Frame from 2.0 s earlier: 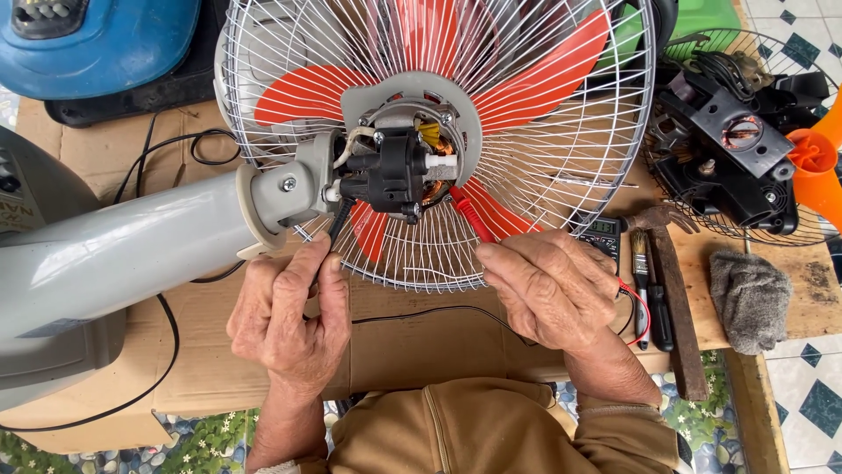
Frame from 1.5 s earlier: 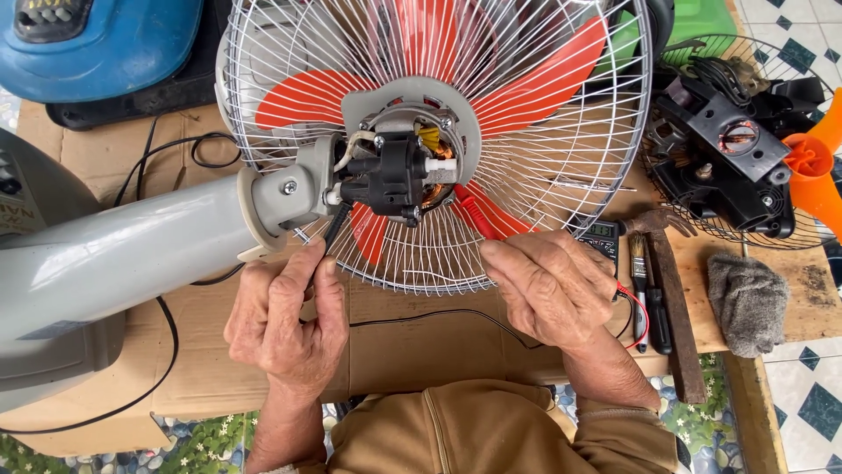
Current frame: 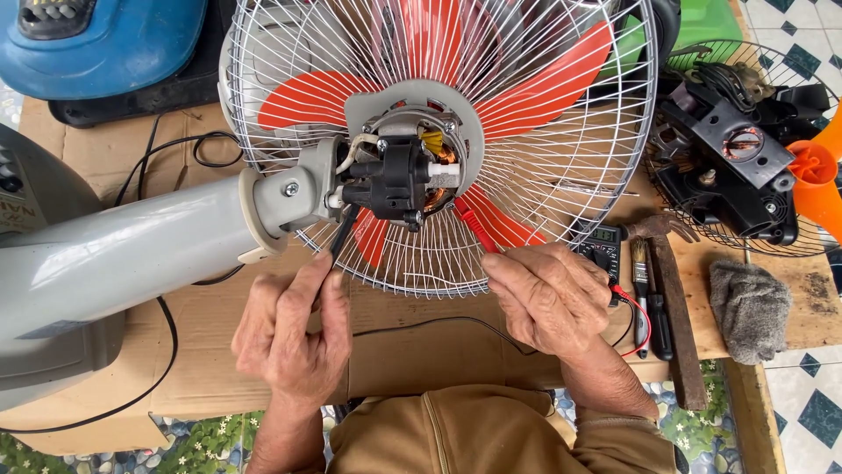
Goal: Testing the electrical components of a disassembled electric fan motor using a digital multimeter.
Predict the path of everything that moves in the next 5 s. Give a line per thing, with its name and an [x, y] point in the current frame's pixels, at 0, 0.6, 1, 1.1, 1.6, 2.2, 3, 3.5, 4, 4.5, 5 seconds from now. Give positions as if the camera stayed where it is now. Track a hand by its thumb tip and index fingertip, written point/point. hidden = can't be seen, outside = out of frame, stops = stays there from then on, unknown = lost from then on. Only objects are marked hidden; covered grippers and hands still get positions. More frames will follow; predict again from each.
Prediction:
black multimeter probe: [342, 234] [420, 268] [425, 237] [426, 236] [424, 234] [433, 232] [428, 230] [423, 228] [423, 227] [423, 225] [425, 220]
left hand: [336, 280]/[318, 264] [406, 305]/[403, 289] [402, 276]/[410, 264] [405, 281]/[410, 266] [400, 277]/[417, 266] [413, 275]/[424, 267] [410, 268]/[425, 259] [412, 263]/[420, 254] [427, 264]/[420, 252] [427, 263]/[420, 246] [431, 263]/[421, 244]
right hand: [492, 279]/[487, 259] [488, 274]/[487, 257] [471, 267]/[473, 258] [468, 265]/[467, 256] [461, 272]/[459, 232] [480, 271]/[474, 236] [484, 269]/[477, 234] [484, 276]/[480, 239] [481, 271]/[476, 238] [477, 270]/[471, 242] [474, 273]/[471, 249]

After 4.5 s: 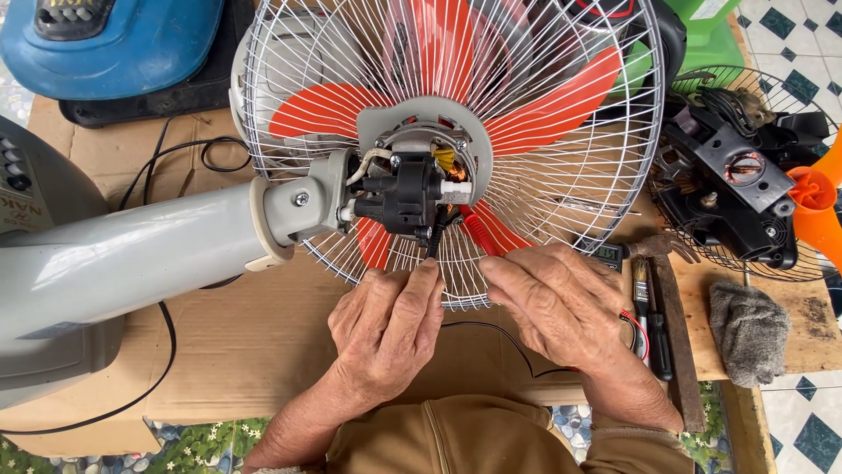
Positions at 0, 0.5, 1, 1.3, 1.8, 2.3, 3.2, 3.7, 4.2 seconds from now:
red multimeter probe: [479, 233] [477, 235] [478, 240] [481, 247] stops
black multimeter probe: [434, 240] [436, 236] [437, 235] [438, 238] [439, 244] [448, 245] stops
left hand: [437, 278]/[431, 261] [440, 278]/[432, 259] [434, 271]/[433, 261] [434, 271]/[433, 264] [422, 278]/[436, 269] [432, 281]/[442, 271] [433, 278]/[441, 276] [436, 279]/[436, 279] [439, 278]/[444, 280]
right hand: [486, 287]/[482, 259] [483, 290]/[481, 266] [485, 304]/[485, 277] [481, 306]/[482, 282] [482, 307]/[482, 283] [484, 306]/[487, 283] [482, 305]/[483, 284] [479, 302]/[484, 285] [491, 313]/[493, 290]

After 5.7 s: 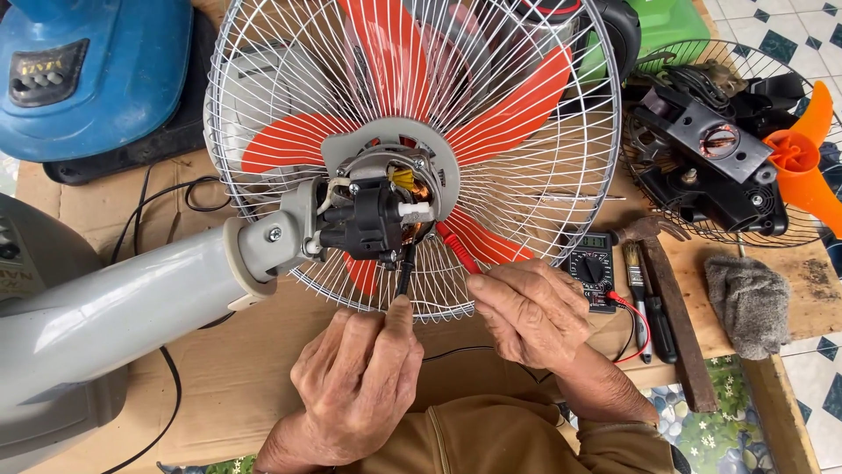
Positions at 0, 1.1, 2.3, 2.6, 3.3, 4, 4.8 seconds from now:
red multimeter probe: [459, 249] [456, 259] [445, 241] [446, 243] [449, 237] [444, 240] [449, 233]
black multimeter probe: [405, 270] [409, 274] [406, 281] [315, 316] [315, 269] [313, 268] [322, 273]
left hand: [388, 306]/[403, 305] [388, 309]/[406, 303] [388, 321]/[401, 318] [299, 372]/[282, 346] [309, 300]/[305, 276] [294, 293]/[302, 280] [307, 299]/[309, 284]
right hand: [479, 303]/[474, 281] [479, 303]/[468, 280] [457, 278]/[452, 254] [465, 277]/[458, 253] [464, 259]/[458, 236] [476, 262]/[462, 239] [488, 238]/[468, 225]

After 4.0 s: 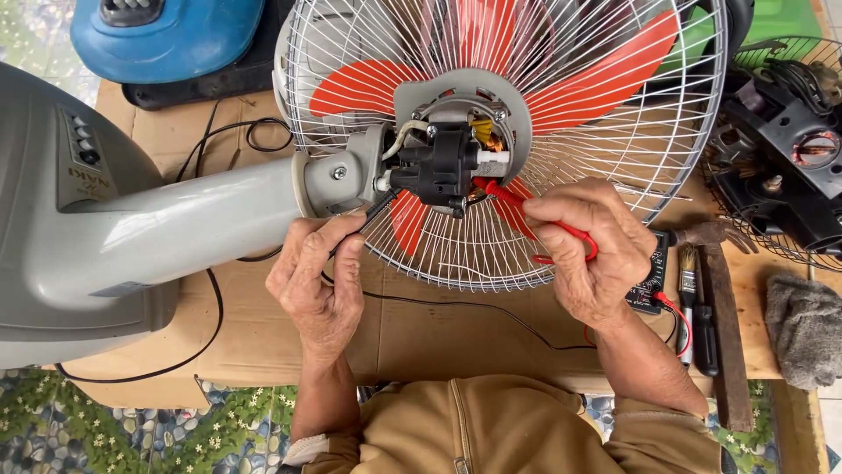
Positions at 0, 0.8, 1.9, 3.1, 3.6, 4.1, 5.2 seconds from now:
red multimeter probe: [513, 199] [517, 194] [505, 203] [508, 204] [506, 202] [507, 203] [492, 203]
black multimeter probe: [376, 209] [382, 217] [423, 215] [413, 229] [405, 234] [397, 224] [396, 220]
left hand: [355, 231]/[365, 219] [364, 239]/[368, 225] [426, 227]/[416, 219] [407, 259]/[404, 238] [380, 270]/[385, 250] [384, 253]/[373, 240] [371, 251]/[375, 240]
right hand: [545, 225]/[531, 201] [560, 203]/[537, 189] [532, 228]/[523, 212] [545, 237]/[530, 217] [524, 229]/[513, 213] [522, 239]/[516, 210] [508, 226]/[500, 207]

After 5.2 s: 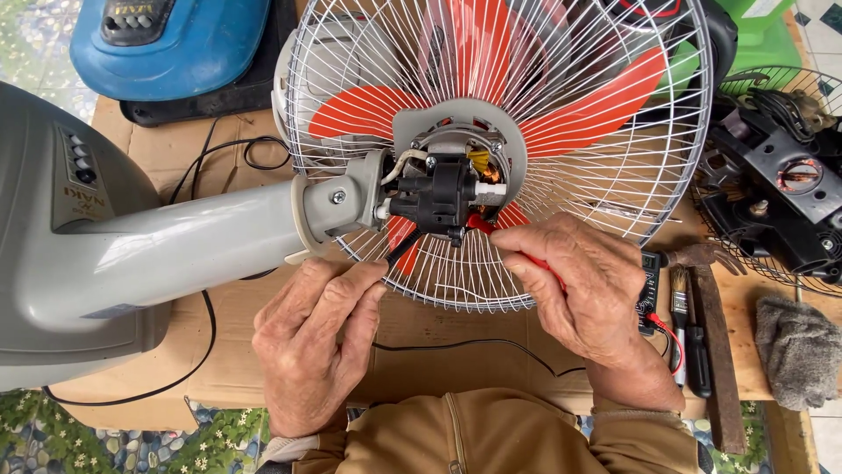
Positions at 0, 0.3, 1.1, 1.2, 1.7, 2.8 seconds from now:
red multimeter probe: [496, 233] [497, 229] [501, 230] [498, 231] [520, 228] [500, 231]
right hand: [512, 257]/[503, 237] [511, 251]/[502, 231] [513, 252]/[505, 235] [506, 250]/[498, 233] [534, 246]/[526, 226] [505, 248]/[496, 232]

